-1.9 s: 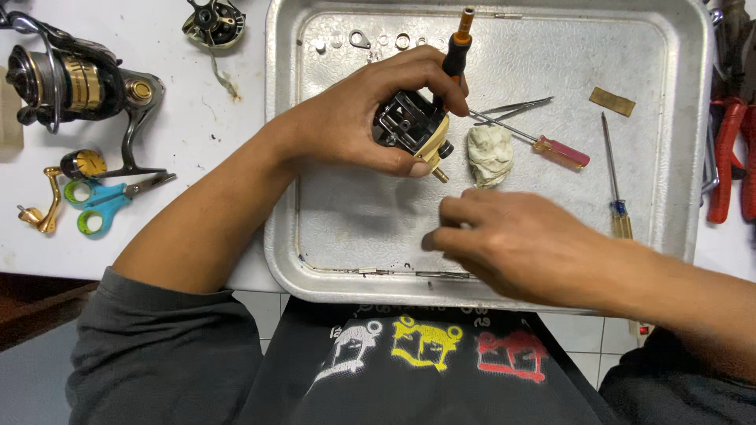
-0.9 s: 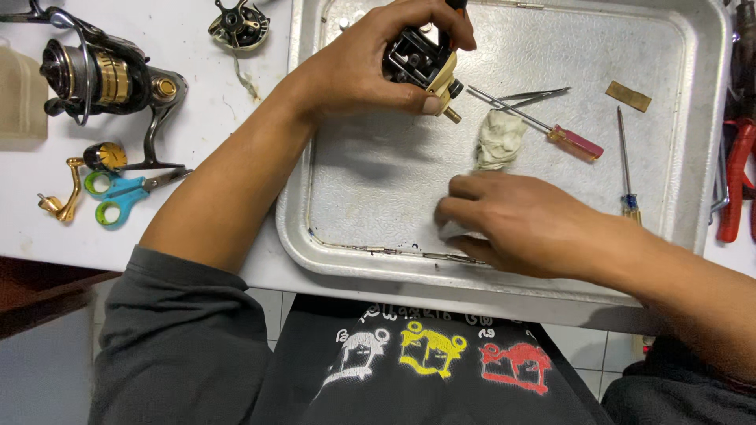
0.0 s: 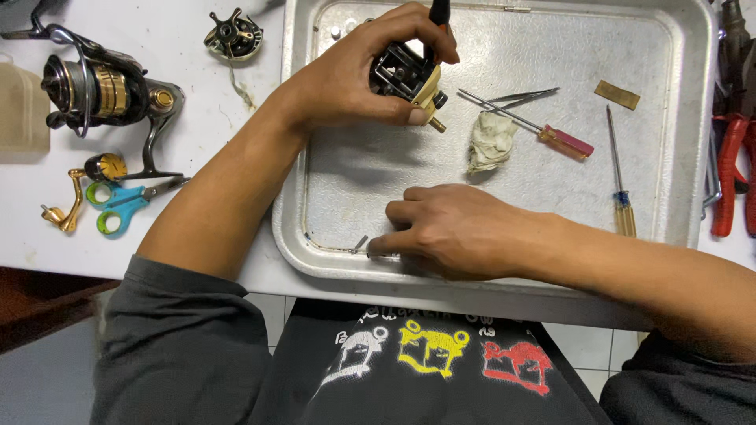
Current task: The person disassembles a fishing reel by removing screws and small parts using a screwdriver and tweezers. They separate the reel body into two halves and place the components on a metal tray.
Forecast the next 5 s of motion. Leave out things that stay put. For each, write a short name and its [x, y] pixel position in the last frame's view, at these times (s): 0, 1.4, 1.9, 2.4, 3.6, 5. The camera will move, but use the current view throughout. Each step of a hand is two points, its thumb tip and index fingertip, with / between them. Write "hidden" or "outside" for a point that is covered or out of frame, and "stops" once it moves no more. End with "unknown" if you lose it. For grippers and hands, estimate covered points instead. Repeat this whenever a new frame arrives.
black and gold baitcasting reel: [408, 78] [432, 143] [436, 169] [438, 164] [433, 105] [434, 108]
orange and black screwdriver: [439, 12] [481, 79] [485, 116] [485, 109] [536, 150] [527, 160]
small screwdriver bit: [380, 253] [577, 79] [622, 56] [603, 60] [510, 119] [558, 116]
left hand: [427, 118]/[452, 61] [434, 178]/[482, 131] [435, 200]/[485, 163] [440, 200]/[485, 156] [457, 144]/[473, 70] [453, 152]/[468, 72]
right hand: [403, 255]/[370, 250] [535, 91]/[539, 80] [548, 82]/[542, 69] [527, 84]/[535, 92] [527, 164]/[517, 133] [510, 166]/[506, 171]

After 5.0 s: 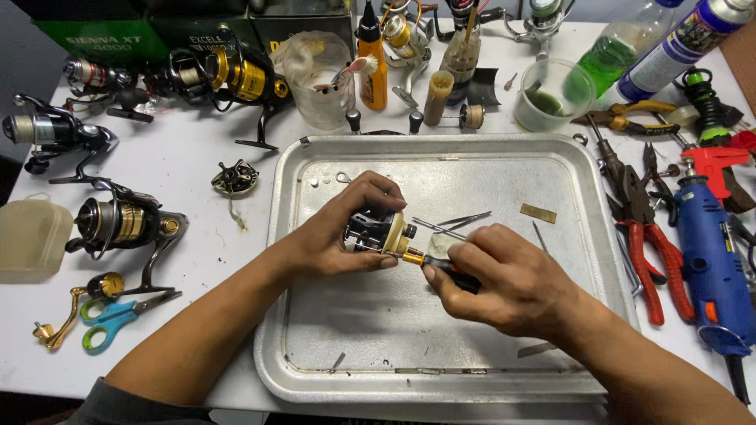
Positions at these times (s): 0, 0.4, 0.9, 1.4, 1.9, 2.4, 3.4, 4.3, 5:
orange and black screwdriver: [446, 269] [452, 263] [447, 266] [457, 255] [456, 266] [447, 275] [453, 266] [455, 267] [449, 266]
right hand: [435, 274]/[432, 278] [436, 273]/[429, 242] [429, 271]/[422, 259] [436, 254]/[418, 240] [432, 264]/[424, 260] [425, 268]/[429, 280] [431, 274]/[434, 261] [430, 275]/[425, 259] [429, 263]/[425, 265]

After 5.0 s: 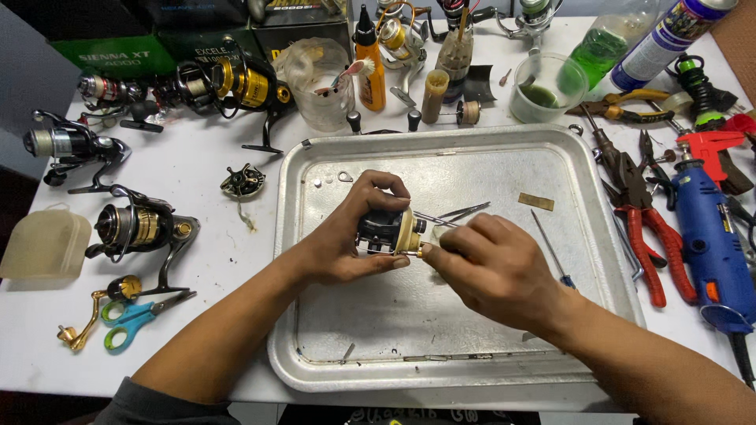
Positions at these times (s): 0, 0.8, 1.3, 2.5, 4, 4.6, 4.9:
black and gold baitcasting reel: [390, 231] [388, 232] [391, 237] [384, 226] [385, 227] [350, 179] [361, 189]
orange and black screwdriver: [449, 255] [457, 259] [452, 270] [457, 252] [451, 254] [441, 265] [443, 293]
small screwdriver bit: [408, 253] [411, 255] hidden [407, 247] [406, 246] [412, 251] [403, 271]
left hand: [406, 263]/[408, 206] [405, 263]/[406, 207] [407, 268]/[409, 211] [404, 256]/[401, 200] [403, 256]/[402, 200] [368, 197]/[350, 152] [382, 212]/[366, 162]
right hand: [431, 252]/[426, 254] [428, 269]/[427, 255] [433, 257]/[431, 266] [436, 258]/[430, 240] [437, 262]/[423, 255] [438, 271]/[432, 253] [500, 234]/[497, 219]

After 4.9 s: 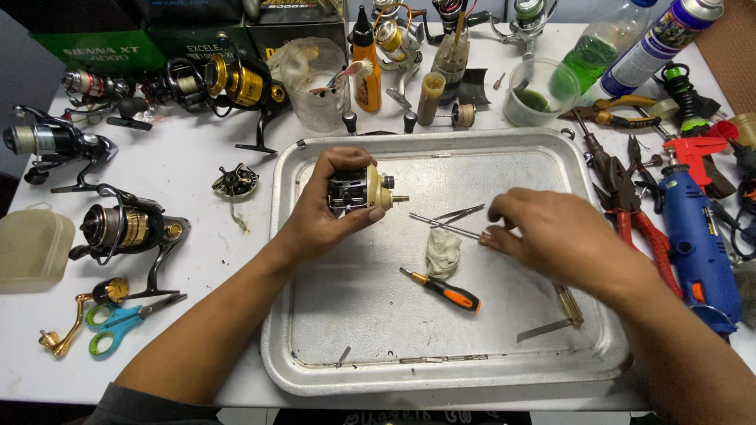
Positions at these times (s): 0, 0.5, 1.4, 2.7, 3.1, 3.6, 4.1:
black and gold baitcasting reel: [359, 190] [369, 204] [379, 215] [385, 218] [384, 219] [367, 199] [297, 146]
metal tweezers: [458, 215] [460, 212] [403, 233] [405, 239] [408, 238] [417, 228] [385, 214]
left hand: [380, 214]/[364, 163] [386, 230]/[379, 176] [398, 244]/[392, 187] [403, 246]/[397, 193] [401, 244]/[395, 194] [386, 225]/[375, 171] [295, 157]/[300, 116]
right hand: [495, 235]/[493, 221] [470, 216]/[475, 203] [416, 236]/[413, 227] [425, 238]/[414, 227] [426, 237]/[416, 231] [431, 231]/[424, 223] [395, 216]/[390, 212]

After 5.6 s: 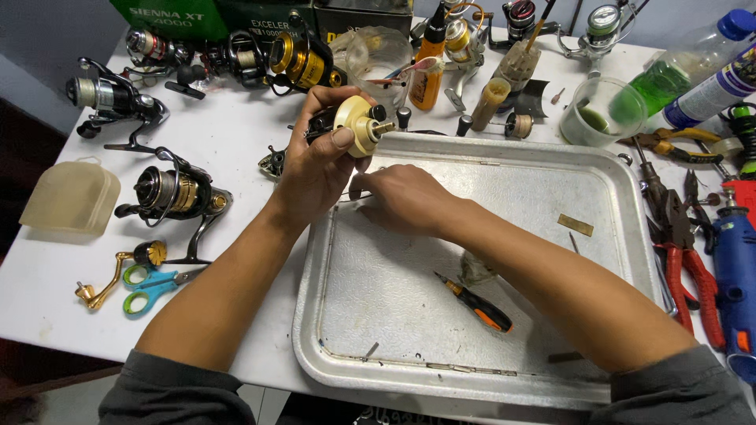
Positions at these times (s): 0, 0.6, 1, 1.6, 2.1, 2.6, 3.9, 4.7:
black and gold baitcasting reel: [348, 125] [339, 120] [345, 125] [416, 195] [436, 176] [453, 196] [423, 184] [420, 186]
metal tweezers: [354, 198] [374, 165] [389, 141] hidden hidden hidden [506, 200] [532, 203]
left hand: [346, 135]/[355, 94] [331, 127]/[340, 88] [340, 132]/[350, 90] [411, 187]/[432, 152] [417, 178]/[431, 128] [448, 207]/[455, 155] [432, 196]/[421, 150] [425, 199]/[430, 150]
right hand: [366, 209]/[361, 194] [359, 156]/[363, 147] [375, 146]/[383, 144] [427, 220]/[427, 163] [465, 146]/[476, 192] [458, 141]/[474, 209] [512, 192]/[517, 195] [482, 312]/[501, 306]

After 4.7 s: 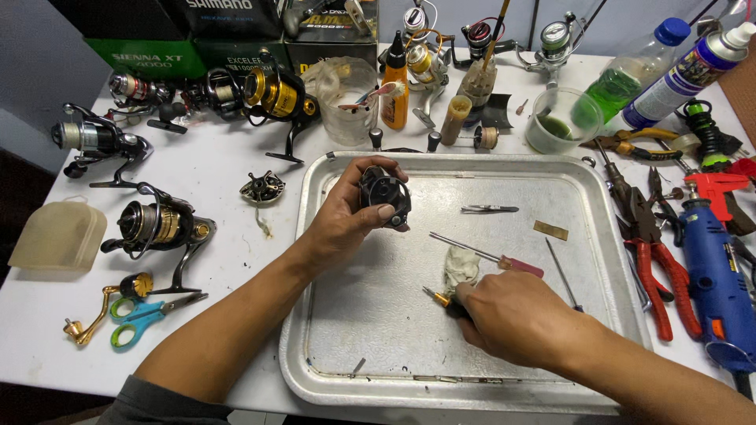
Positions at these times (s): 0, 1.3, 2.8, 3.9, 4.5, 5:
black and gold baitcasting reel: [385, 201] [393, 203] [399, 210] [396, 210] [403, 216] [401, 217]
orange and black screwdriver: [454, 307] [450, 207] [445, 213] [455, 215] [453, 221] [453, 223]
small screwdriver bit: [426, 289] [414, 192] hidden hidden hidden hidden
left hand: [390, 212]/[393, 167] [402, 221]/[402, 173] [411, 232]/[411, 181] [408, 231]/[409, 178] [411, 236]/[416, 187] [408, 233]/[415, 185]
right hand: [460, 318]/[479, 310] [449, 215]/[461, 207] [447, 217]/[460, 218] [447, 219]/[451, 201] [456, 220]/[459, 200] [448, 226]/[451, 207]

